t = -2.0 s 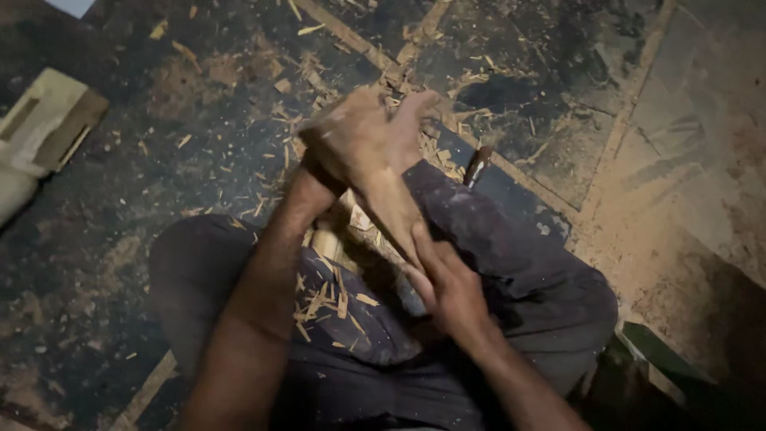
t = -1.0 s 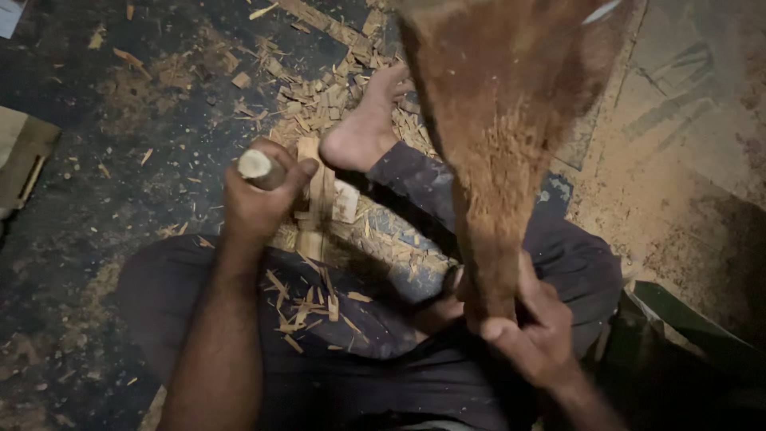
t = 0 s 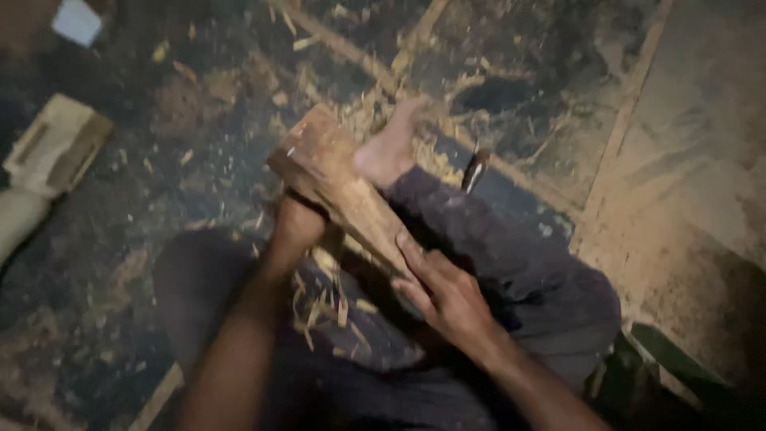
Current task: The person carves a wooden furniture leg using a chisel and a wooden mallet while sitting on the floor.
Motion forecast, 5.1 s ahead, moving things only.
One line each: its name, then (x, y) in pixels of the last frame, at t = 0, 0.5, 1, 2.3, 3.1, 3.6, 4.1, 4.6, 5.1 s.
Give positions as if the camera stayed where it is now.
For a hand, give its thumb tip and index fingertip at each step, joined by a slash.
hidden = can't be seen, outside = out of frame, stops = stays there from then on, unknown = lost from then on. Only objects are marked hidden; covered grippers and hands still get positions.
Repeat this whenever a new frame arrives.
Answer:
wooden mallet: (347, 194) (401, 193) (447, 216) (359, 196) (374, 166) (332, 194) (346, 163) (336, 189) (359, 196)
wide chisel with light wooden handle: (315, 193) (324, 198) (268, 202) (304, 211) hidden hidden hidden hidden hidden
left hand: (329, 185)/(322, 163) (351, 197)/(337, 199) (310, 186)/(295, 187) (333, 206)/(323, 186) (303, 188)/(319, 193) (334, 207)/(325, 179) (319, 193)/(321, 194) (339, 198)/(323, 166) (338, 176)/(327, 149)
right hand: (400, 286)/(406, 236) (421, 291)/(432, 246) (461, 313)/(465, 273) (405, 286)/(413, 232) (450, 313)/(466, 255) (403, 287)/(403, 231) (405, 276)/(411, 216) (411, 294)/(417, 238) (410, 293)/(418, 239)

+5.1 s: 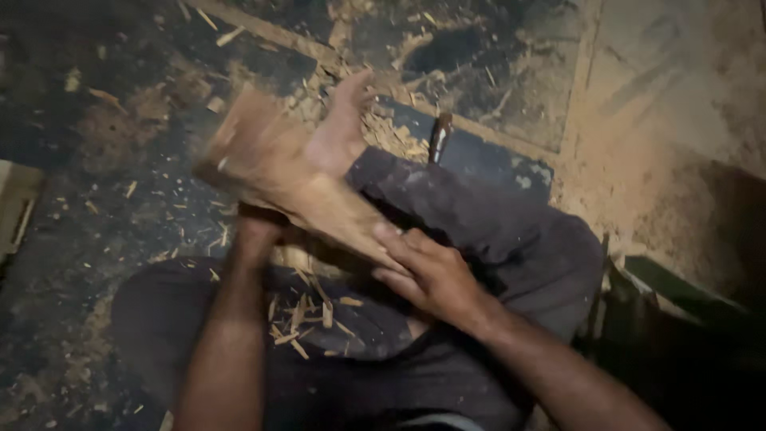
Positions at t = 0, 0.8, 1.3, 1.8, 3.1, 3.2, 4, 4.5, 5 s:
wooden mallet: (305, 189) (353, 178) (404, 279) (390, 288) stops
wide chisel with light wooden handle: hidden (269, 172) (251, 144) (278, 145) (297, 169) (279, 167) (296, 168) (284, 167) (272, 165)
left hand: (293, 171)/(277, 145) (304, 170)/(291, 164) (280, 138)/(257, 121) (301, 143)/(298, 133) (317, 168)/(313, 157) (301, 177)/(297, 169) (321, 158)/(307, 164) (315, 164)/(310, 159) (293, 157)/(289, 160)
right hand: (380, 278)/(376, 222) (401, 277)/(402, 229) (454, 318)/(449, 297) (317, 201)/(307, 151) (200, 119)/(219, 120) (235, 82)/(242, 97) (149, 180)/(193, 165) (193, 165)/(257, 179) (254, 73)/(277, 111)

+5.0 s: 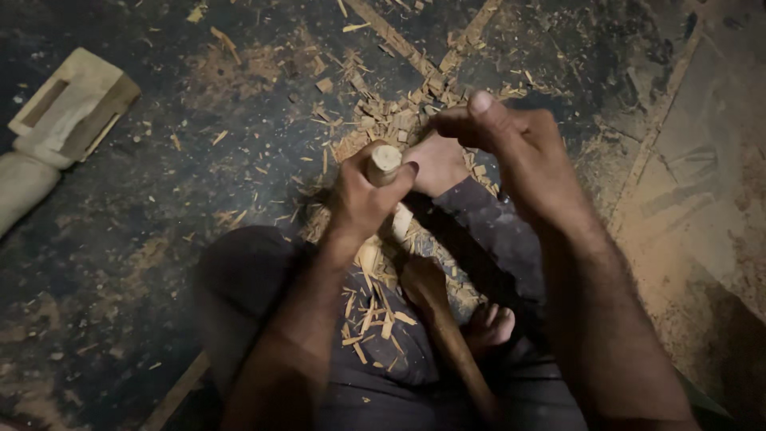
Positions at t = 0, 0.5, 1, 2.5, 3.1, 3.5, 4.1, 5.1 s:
wide chisel with light wooden handle: (383, 166) (391, 173) (378, 190) hidden hidden hidden hidden (362, 159)
left hand: (410, 168)/(399, 166) (417, 176)/(406, 167) (413, 192)/(402, 185) (332, 175)/(358, 165) (336, 175)/(364, 168) (337, 170)/(366, 165) (354, 169)/(370, 166) (391, 158)/(381, 160)
right hand: (484, 100)/(441, 128) (454, 109)/(419, 136) (467, 109)/(426, 129) (366, 160)/(372, 199) (293, 168)/(358, 200) (318, 159)/(368, 190) (295, 168)/(360, 199) (503, 103)/(439, 135)

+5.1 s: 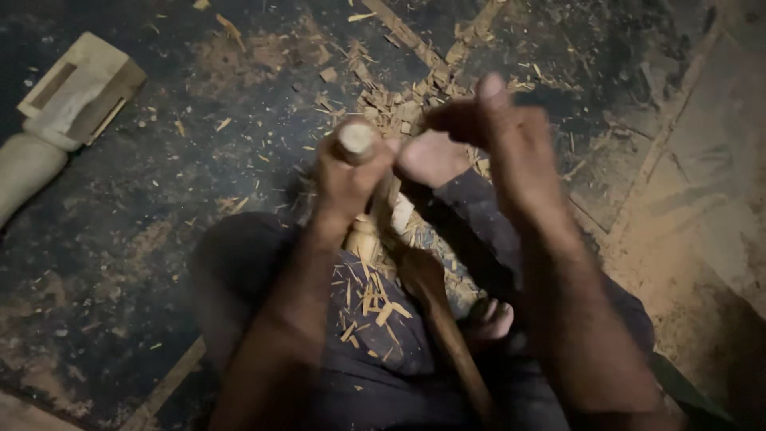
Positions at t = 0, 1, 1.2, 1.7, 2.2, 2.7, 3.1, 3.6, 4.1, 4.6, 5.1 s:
wide chisel with light wooden handle: (357, 144) (362, 142) (363, 142) (386, 147) hidden hidden hidden hidden hidden hidden (351, 135)
left hand: (387, 142)/(377, 144) (359, 135)/(378, 143) (393, 142)/(387, 136) (412, 141)/(402, 135) (385, 139)/(386, 138) (378, 150)/(382, 150) (340, 133)/(357, 135) (340, 142)/(358, 143) (309, 171)/(314, 163) (327, 140)/(353, 136) (372, 140)/(361, 124)
right hand: (495, 79)/(433, 117) (312, 108)/(343, 126) (380, 107)/(373, 101) (395, 86)/(371, 99) (316, 114)/(352, 140) (301, 138)/(348, 163) (304, 117)/(342, 161) (300, 113)/(341, 156) (300, 131)/(347, 165) (288, 164)/(351, 190) (425, 125)/(423, 103)

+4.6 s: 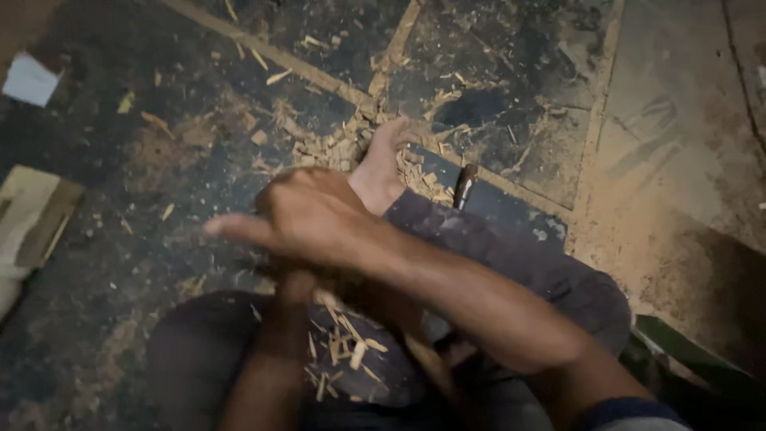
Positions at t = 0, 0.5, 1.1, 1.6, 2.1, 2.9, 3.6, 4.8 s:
wooden mallet: (416, 341) (416, 341) (416, 341) (416, 341) (416, 341) (433, 337) (328, 229) (471, 230)
wide chisel with light wooden handle: hidden (300, 191) (377, 224) (402, 219) stops
chisel with dark brown handle: (464, 186) (464, 186) hidden hidden (435, 225) (307, 189) hidden (269, 201)
left hand: (284, 197)/(307, 189) (321, 191)/(309, 178) (362, 171)/(385, 179) (304, 168)/(291, 151) (313, 177)/(303, 162) (333, 181)/(320, 176) (338, 215)/(329, 210) (315, 188)/(297, 189)
right hand: (234, 236)/(303, 245) (360, 170)/(358, 148) (379, 276)/(390, 228) (453, 229)/(461, 218) (428, 244)/(427, 251) (436, 378)/(437, 324) (395, 289)/(389, 235) (465, 314)/(480, 264)

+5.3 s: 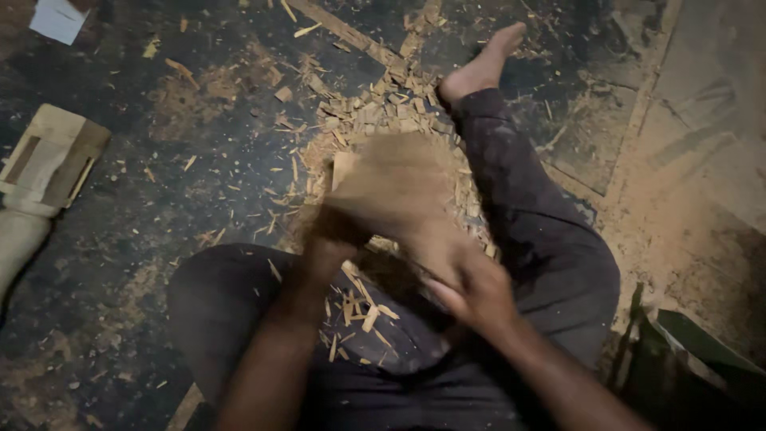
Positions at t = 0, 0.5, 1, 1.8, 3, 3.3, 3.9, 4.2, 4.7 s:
wooden mallet: (407, 210) (395, 215) (435, 239) (482, 193) (359, 214) (428, 203) (371, 214) (420, 260) (418, 286)
chisel with dark brown handle: (299, 171) (314, 173) (328, 176) (334, 211) (333, 250) (333, 261) (324, 235) (320, 224) (320, 238)
left hand: (379, 205)/(366, 203) (362, 191)/(356, 181) (355, 185)/(343, 152) (371, 210)/(352, 212) (351, 207)/(341, 205) (364, 261)/(354, 253) (348, 241)/(353, 209) (348, 228)/(340, 220) (349, 238)/(345, 228)
right hand: (432, 279)/(454, 252) (410, 277)/(435, 231) (447, 304)/(461, 257) (481, 310)/(470, 269) (433, 287)/(433, 223) (465, 315)/(488, 242) (433, 296)/(444, 259) (442, 329)/(449, 278) (430, 344)/(428, 308)

